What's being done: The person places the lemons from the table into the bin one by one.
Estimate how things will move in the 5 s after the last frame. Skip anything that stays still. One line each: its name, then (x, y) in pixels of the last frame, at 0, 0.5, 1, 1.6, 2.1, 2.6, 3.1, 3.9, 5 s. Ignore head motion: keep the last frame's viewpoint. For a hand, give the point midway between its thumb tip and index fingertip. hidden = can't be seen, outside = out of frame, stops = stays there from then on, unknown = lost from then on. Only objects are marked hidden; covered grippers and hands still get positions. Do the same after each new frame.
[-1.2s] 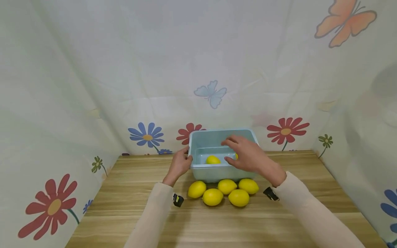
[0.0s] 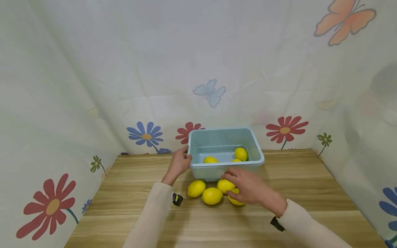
yellow lemon: (237, 197) (237, 197) (237, 197) (237, 203) (237, 203) (237, 203) (236, 195) (239, 181) (240, 158)
right hand: (219, 184) (224, 194) (225, 196) (226, 203) (227, 205) (226, 204) (226, 196) (227, 182) (228, 159)

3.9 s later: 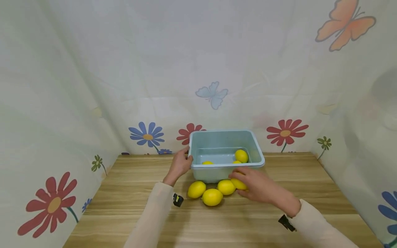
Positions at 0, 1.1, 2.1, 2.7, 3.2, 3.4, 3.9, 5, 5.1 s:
yellow lemon: (240, 183) (242, 159) (239, 141) (238, 133) (235, 132) (233, 132) (229, 134) (224, 154) (224, 154)
right hand: (228, 184) (229, 161) (227, 144) (226, 135) (224, 134) (223, 135) (221, 137) stops

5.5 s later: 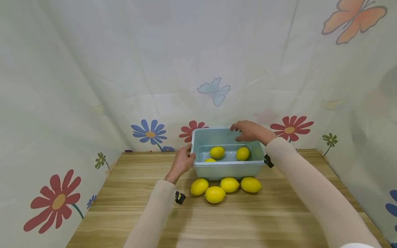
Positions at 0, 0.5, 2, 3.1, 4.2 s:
right hand: (229, 135) (239, 135) (259, 141) (256, 145) (255, 145)

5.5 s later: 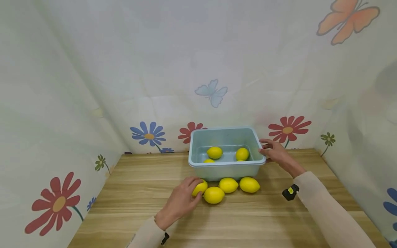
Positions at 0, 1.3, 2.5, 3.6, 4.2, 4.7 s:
yellow lemon: (199, 187) (200, 188) (197, 194) (204, 186) (207, 172) (207, 160)
left hand: (199, 185) (201, 189) (199, 193) (206, 188) (208, 175) (207, 162)

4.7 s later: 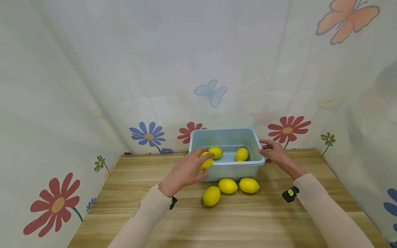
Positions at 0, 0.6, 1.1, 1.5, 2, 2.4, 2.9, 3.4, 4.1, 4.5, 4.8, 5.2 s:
yellow lemon: (205, 161) (205, 149) (207, 143) (209, 142) (204, 143) (203, 143) (204, 158) stops
left hand: (206, 162) (207, 150) (208, 145) (209, 142) (206, 142) (205, 142) (208, 138) (208, 139) (206, 146) (211, 156) (211, 165) (214, 185)

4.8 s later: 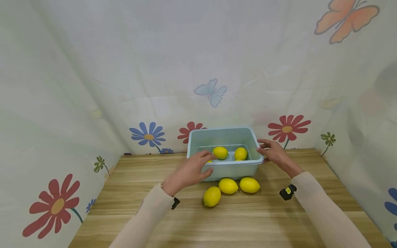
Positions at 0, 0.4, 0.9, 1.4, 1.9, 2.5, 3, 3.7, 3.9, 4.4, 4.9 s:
yellow lemon: (212, 197) (212, 197) (213, 197) (213, 197) (214, 199) (213, 199) (212, 201) (213, 197) (212, 193) (210, 182) (211, 162)
left hand: (211, 165) (214, 184) (215, 194) (215, 196) (215, 198) (215, 199) (213, 203) (214, 198) (213, 195) (212, 183) (212, 164)

